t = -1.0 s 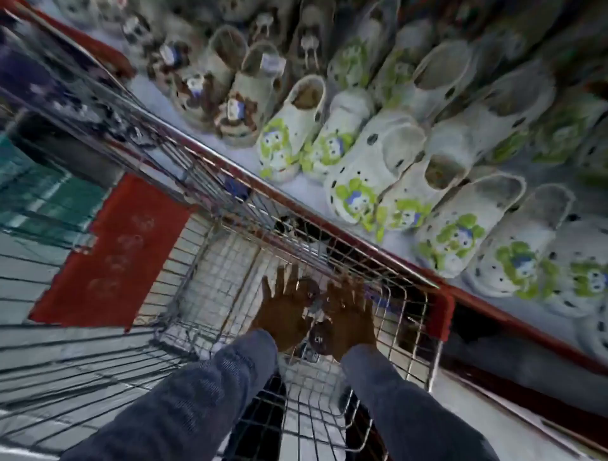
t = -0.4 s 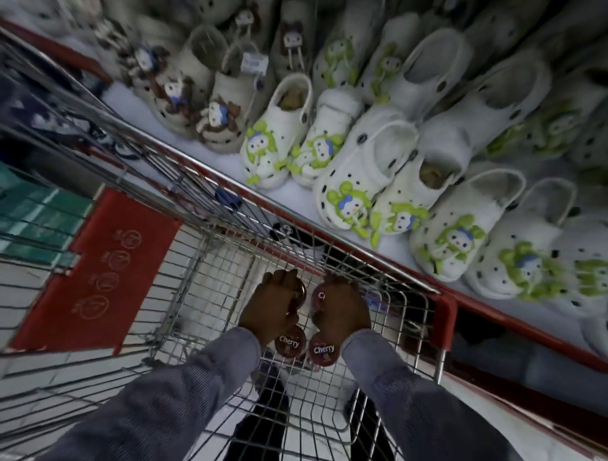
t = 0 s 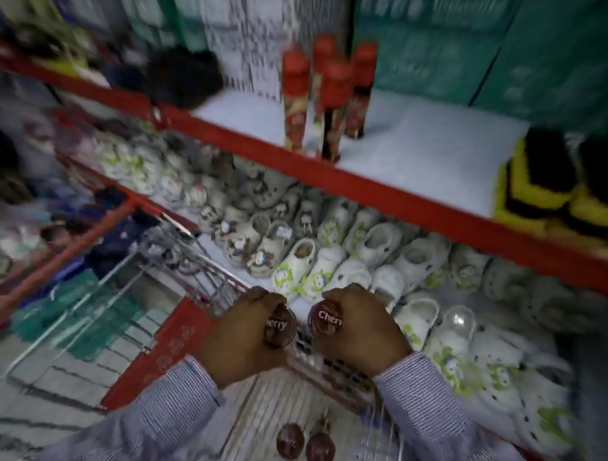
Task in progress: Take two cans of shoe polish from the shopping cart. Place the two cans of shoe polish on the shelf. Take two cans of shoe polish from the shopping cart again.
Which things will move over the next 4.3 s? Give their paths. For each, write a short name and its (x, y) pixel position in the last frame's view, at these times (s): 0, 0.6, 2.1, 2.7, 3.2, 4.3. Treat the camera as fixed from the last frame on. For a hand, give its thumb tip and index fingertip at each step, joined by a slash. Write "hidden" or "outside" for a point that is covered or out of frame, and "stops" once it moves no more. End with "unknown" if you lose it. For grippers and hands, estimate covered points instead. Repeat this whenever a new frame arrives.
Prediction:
round Cherry shoe polish tin: (277, 326) (381, 144) (394, 147) stops
round Cherry shoe polish tin: (327, 318) (453, 144) (441, 156) stops
round Cherry shoe polish tin: (290, 441) (290, 441) (290, 441) (290, 441) (292, 405) (393, 159)
round Cherry shoe polish tin: (320, 448) (320, 448) (320, 448) (320, 448) (325, 405) (442, 170)
left hand: (284, 358)/(287, 311) (393, 171)/(392, 108) (313, 391)/(301, 333) outside/(299, 419) (290, 433)/(294, 398) (400, 173)/(406, 146)
right hand: (312, 344)/(320, 309) (426, 164)/(461, 113) (335, 412)/(338, 349) outside/(316, 422) (314, 428)/(318, 416) (425, 174)/(440, 150)

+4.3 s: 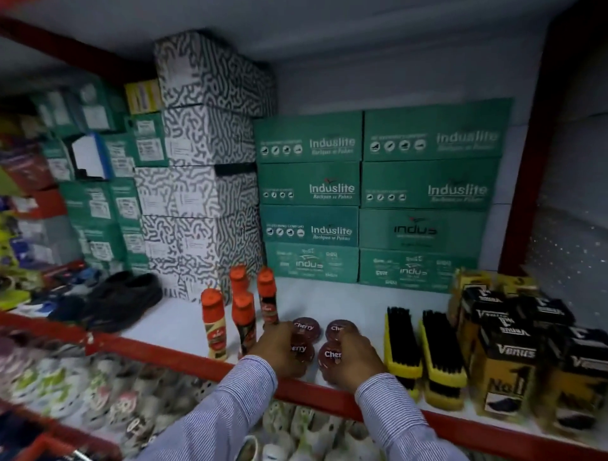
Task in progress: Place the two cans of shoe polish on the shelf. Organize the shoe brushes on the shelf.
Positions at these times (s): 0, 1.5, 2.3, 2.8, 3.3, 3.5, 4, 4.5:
yellow shoe brush with black bristles: (402, 343) (402, 343) (402, 343) (402, 343) (403, 345) (404, 343) (405, 344) (422, 340)
left hand: (305, 363)/(307, 336) (314, 328)/(320, 321) (307, 369)/(308, 350) (304, 369)/(308, 349) (407, 365)/(407, 321) (416, 366)/(417, 334) (408, 366)/(410, 336) (526, 348)/(531, 311)
right hand: (323, 363)/(330, 338) (334, 333)/(328, 335) (324, 367)/(321, 365) (322, 367)/(319, 360) (436, 360)/(423, 324) (443, 364)/(430, 322) (443, 367)/(426, 322) (566, 356)/(548, 325)

